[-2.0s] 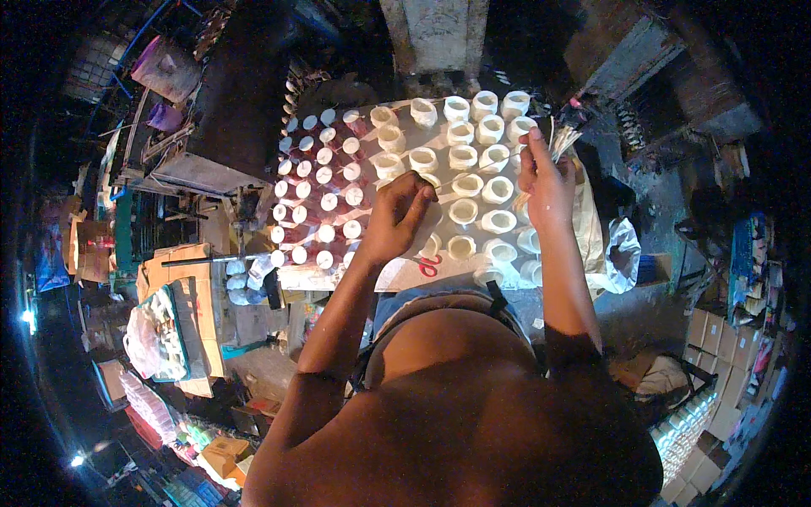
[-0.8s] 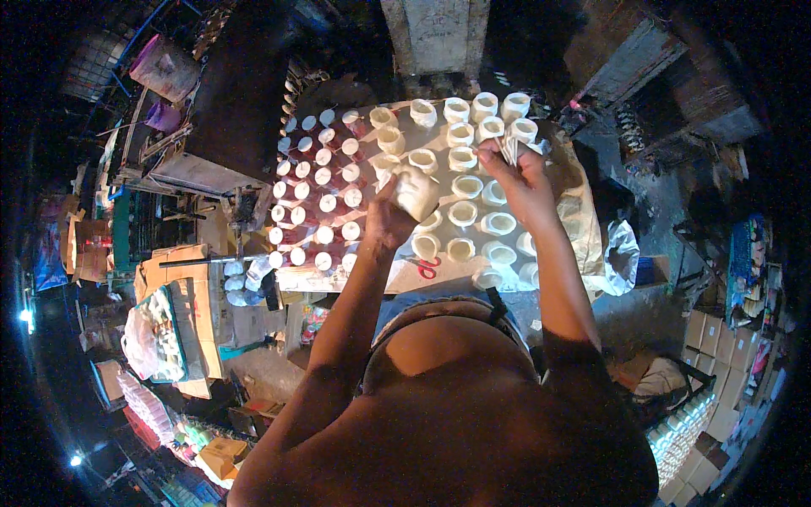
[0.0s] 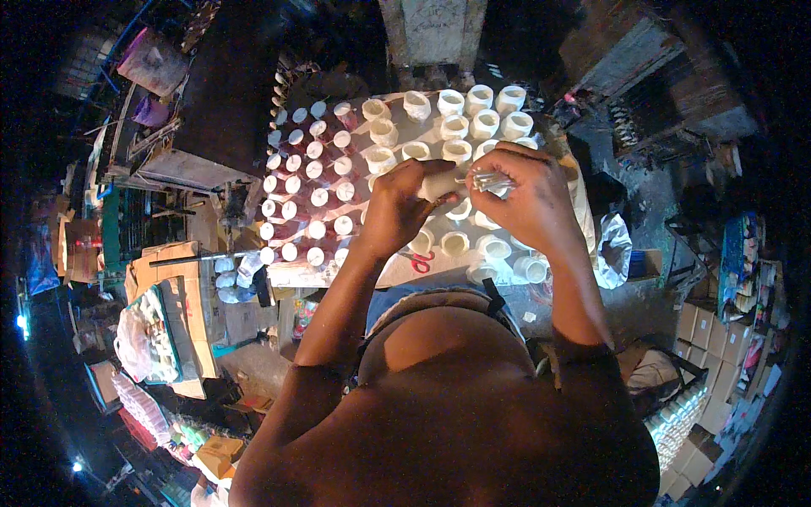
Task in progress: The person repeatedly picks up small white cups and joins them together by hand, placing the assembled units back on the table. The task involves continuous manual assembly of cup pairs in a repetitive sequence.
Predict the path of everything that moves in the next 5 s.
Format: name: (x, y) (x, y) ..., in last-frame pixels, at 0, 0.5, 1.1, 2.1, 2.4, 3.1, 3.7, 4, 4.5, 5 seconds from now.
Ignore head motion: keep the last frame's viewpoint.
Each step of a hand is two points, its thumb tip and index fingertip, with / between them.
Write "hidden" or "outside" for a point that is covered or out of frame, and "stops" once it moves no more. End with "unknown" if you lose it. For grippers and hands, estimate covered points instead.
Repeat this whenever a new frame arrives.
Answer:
white rubber cup mold: (438, 184) (437, 189) (429, 194) (419, 182) (404, 182) (404, 179) (405, 174) (400, 176) (416, 124) (414, 128)
bundle of white wicks: (490, 181) (471, 188) (463, 192) (509, 132) (481, 167) (448, 202) (453, 210) (457, 193) hidden hidden
left hand: (453, 198)/(446, 166) (453, 214)/(445, 156) (447, 224)/(437, 158) (421, 184)/(408, 165) (390, 167)/(413, 158) (381, 168)/(374, 161) (397, 169)/(375, 158) (371, 166)/(389, 161) (391, 182)/(390, 174) (376, 216)/(379, 213)
right hand: (472, 192)/(479, 173) (462, 201)/(467, 179) (463, 199)/(458, 181) (479, 149)/(488, 138) (455, 173)/(465, 164) (439, 205)/(439, 198) (452, 223)/(450, 213) (440, 204)/(451, 182) (426, 132)/(437, 124) (425, 132)/(427, 123)

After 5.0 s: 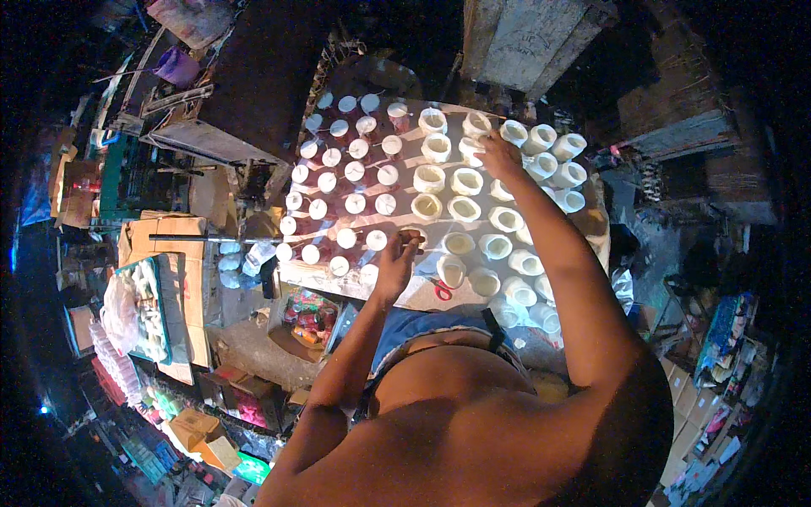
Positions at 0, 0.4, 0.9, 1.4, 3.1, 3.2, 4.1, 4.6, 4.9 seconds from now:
white rubber cup mold: (466, 181) (466, 180) (488, 230) (515, 284) (524, 291) (523, 290) (533, 303) stops
bundle of white wicks: hidden hidden (509, 233) (533, 244) (529, 268) (531, 268) (552, 266) (548, 273) (562, 258)
left hand: (416, 239)/(417, 235) (431, 226)/(437, 225) (465, 187)/(477, 187) (506, 260)/(507, 253) (514, 295)/(520, 242) (511, 294)/(517, 241) (516, 297)/(523, 249) (513, 294)/(515, 255) (513, 285)/(514, 254)
right hand: (478, 155)/(482, 146) (482, 174)/(484, 172) (493, 248)/(505, 224) (524, 256)/(526, 244) (531, 274)/(526, 257) (534, 272)/(526, 256) (534, 274)/(539, 260) (534, 283)/(540, 262) (545, 269)/(553, 247)

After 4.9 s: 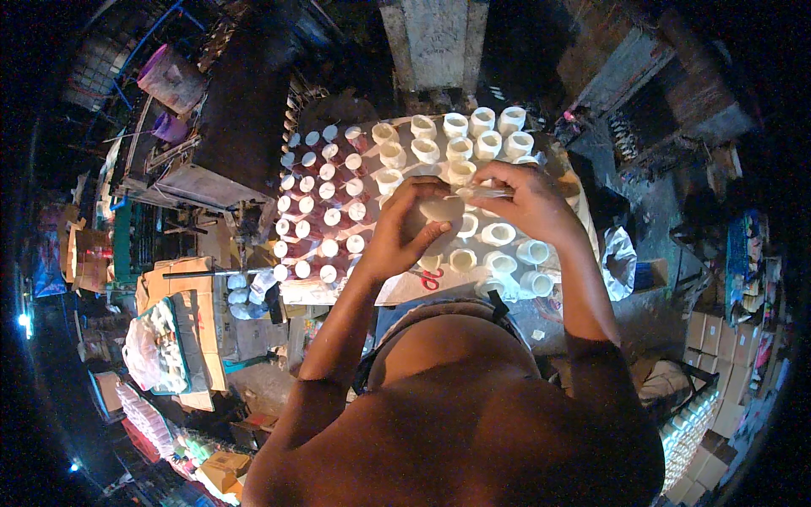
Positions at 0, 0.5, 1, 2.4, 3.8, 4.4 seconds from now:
white rubber cup mold: (438, 215) (434, 225) (425, 205) (435, 216) (405, 194) (399, 202)
bundle of white wicks: (489, 191) (542, 156) (534, 168) (463, 209) (469, 214) (454, 213)
left hand: (451, 227)/(441, 199) (451, 236)/(441, 215) (431, 220)/(418, 180) (450, 240)/(440, 195) (416, 192)/(411, 180) (389, 190)/(398, 178)
right hand: (474, 203)/(479, 186) (501, 174)/(504, 168) (495, 172)/(494, 166) (463, 220)/(461, 200) (457, 218)/(459, 204) (444, 217)/(441, 196)

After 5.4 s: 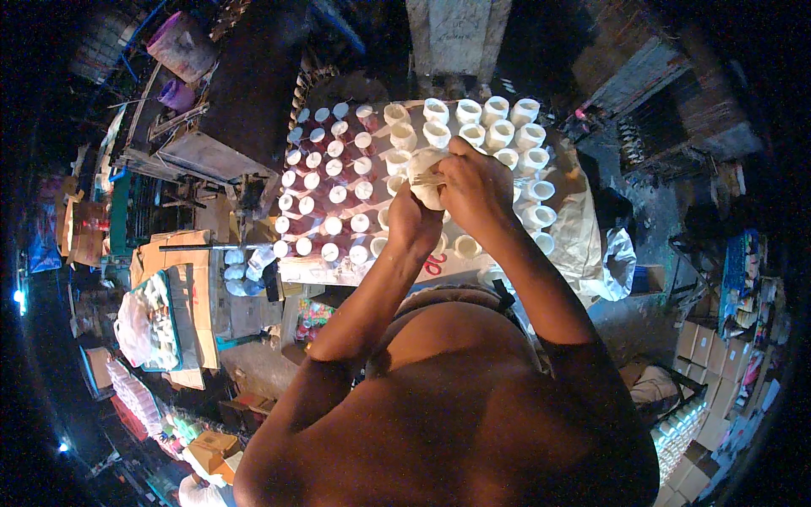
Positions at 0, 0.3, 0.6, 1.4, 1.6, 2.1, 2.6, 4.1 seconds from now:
white rubber cup mold: (427, 177) (424, 179) (426, 185) (437, 178) (439, 180) (445, 175) (441, 181) (421, 200)
bundle of white wicks: (431, 180) (429, 188) (435, 200) (464, 198) hidden hidden hidden (476, 202)
left hand: (414, 173)/(434, 161) (407, 176)/(427, 162) (404, 179)/(423, 167) (394, 167)/(410, 169) (392, 164)/(404, 167) (402, 165)/(411, 172) (400, 167)/(412, 165) (410, 187)/(418, 184)
right hand: (443, 181)/(444, 176) (446, 191)/(447, 183) (446, 201)/(447, 188) (434, 191)/(439, 167) (434, 189)/(444, 169) (437, 184)/(449, 160) (439, 190)/(446, 167) (451, 205)/(457, 202)

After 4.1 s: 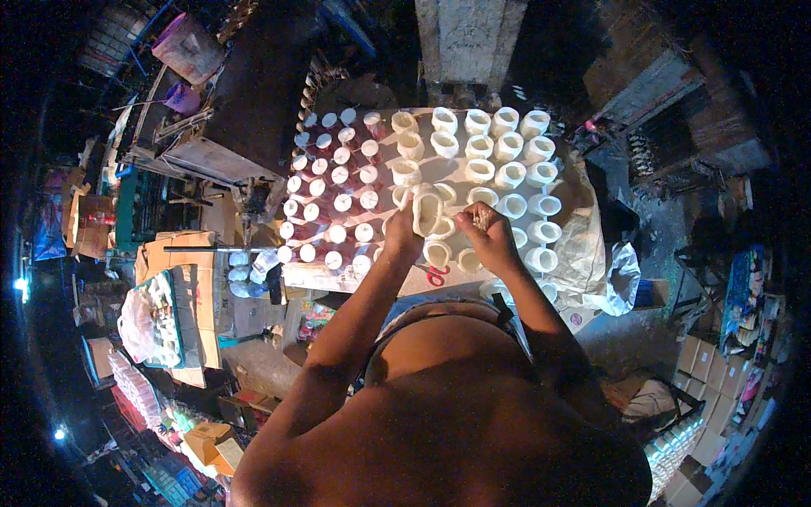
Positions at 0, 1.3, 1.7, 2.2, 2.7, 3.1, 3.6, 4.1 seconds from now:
white rubber cup mold: (427, 212) (442, 167) stops
white rubber cup mold: (444, 195) (439, 195) (425, 204) (439, 226) (434, 227) (420, 224) (436, 222) (442, 226)
bundle of white wicks: (482, 219) (448, 192) (451, 224) (476, 197) (481, 202) (537, 183) (528, 180) (537, 189)
left hand: (416, 199)/(425, 195) (405, 200)/(413, 202) (407, 172)/(430, 177) (456, 215)/(458, 209) (443, 198)/(446, 199) (423, 190)/(422, 189) (456, 206)/(453, 178) (466, 195)/(466, 199)
right hand: (455, 221)/(462, 218) (455, 196)/(454, 192) (445, 232)/(447, 213) (474, 204)/(475, 214) (473, 210)/(474, 213) (517, 188)/(515, 188) (499, 183)/(504, 182) (499, 191)/(502, 184)

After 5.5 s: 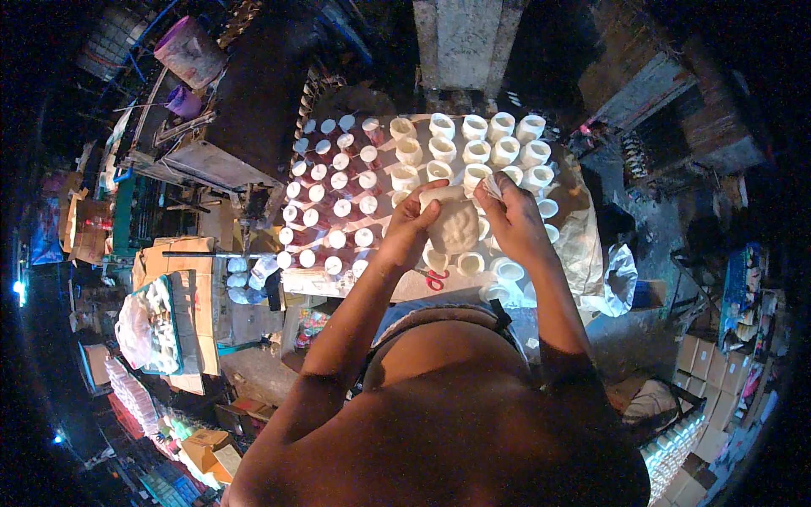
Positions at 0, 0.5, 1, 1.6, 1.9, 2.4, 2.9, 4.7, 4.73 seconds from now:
white rubber cup mold: (452, 221) (460, 218) (458, 220) (459, 219) (451, 222) (453, 213) (453, 214) (436, 200) (436, 199)
bundle of white wicks: (492, 188) (509, 204) (501, 211) (488, 218) (475, 216) (490, 206) (482, 208) (440, 216) (439, 215)
left hand: (438, 201)/(447, 183) (464, 219)/(463, 196) (461, 227)/(455, 202) (469, 245)/(463, 191) (467, 245)/(462, 188) (461, 240)/(454, 180) (462, 242)/(459, 182) (416, 189)/(443, 180) (414, 189)/(441, 179)
right hand: (481, 192)/(485, 184) (494, 211)/(502, 196) (494, 219)/(499, 202) (484, 227)/(489, 208) (474, 224)/(481, 209) (484, 216)/(484, 202) (479, 213)/(479, 201) (449, 213)/(458, 209) (448, 211)/(456, 207)

